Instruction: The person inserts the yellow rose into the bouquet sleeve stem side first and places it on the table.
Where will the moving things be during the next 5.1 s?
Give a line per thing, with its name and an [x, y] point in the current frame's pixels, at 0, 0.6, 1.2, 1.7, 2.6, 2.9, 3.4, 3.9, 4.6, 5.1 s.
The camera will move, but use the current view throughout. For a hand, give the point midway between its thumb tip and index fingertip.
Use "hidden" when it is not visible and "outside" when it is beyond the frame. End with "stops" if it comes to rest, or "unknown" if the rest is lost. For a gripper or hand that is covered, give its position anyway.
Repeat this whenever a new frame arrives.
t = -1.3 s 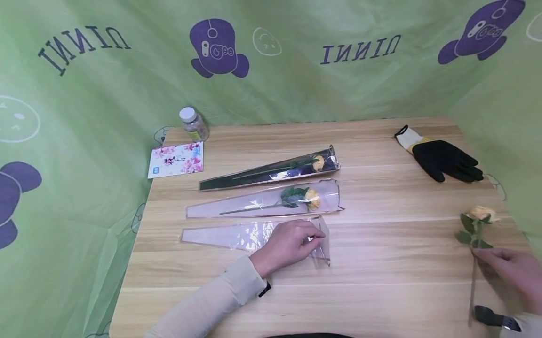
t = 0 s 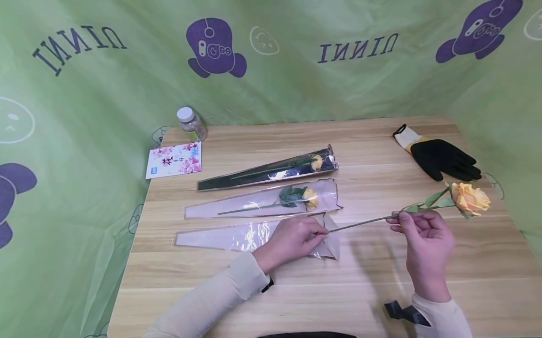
yellow rose: [411, 212] [402, 212] [390, 214] [383, 212] [358, 220] [346, 223] [343, 223] [330, 226] [314, 229] [302, 229]
right hand: [408, 215] [399, 214] [396, 210] [389, 214] [369, 219] [362, 221] [366, 220] [354, 227] [362, 228] [357, 234]

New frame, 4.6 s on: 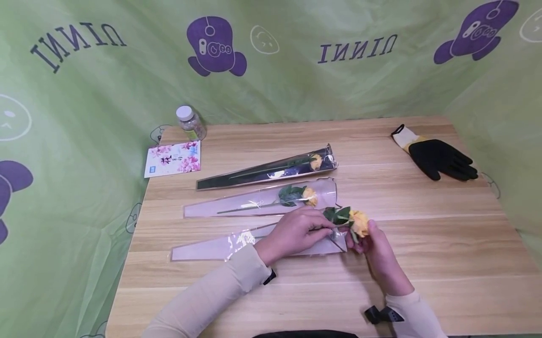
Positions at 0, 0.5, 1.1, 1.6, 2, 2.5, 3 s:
yellow rose: [313, 227] [302, 228] [296, 228] [290, 227] [287, 228] [278, 230] [276, 230]
left hand: [334, 231] [335, 233] [337, 233] [337, 233] [338, 234] [345, 236] [337, 220]
right hand: [361, 227] [356, 233] [353, 229] [346, 230] [342, 233] [332, 242] [341, 234]

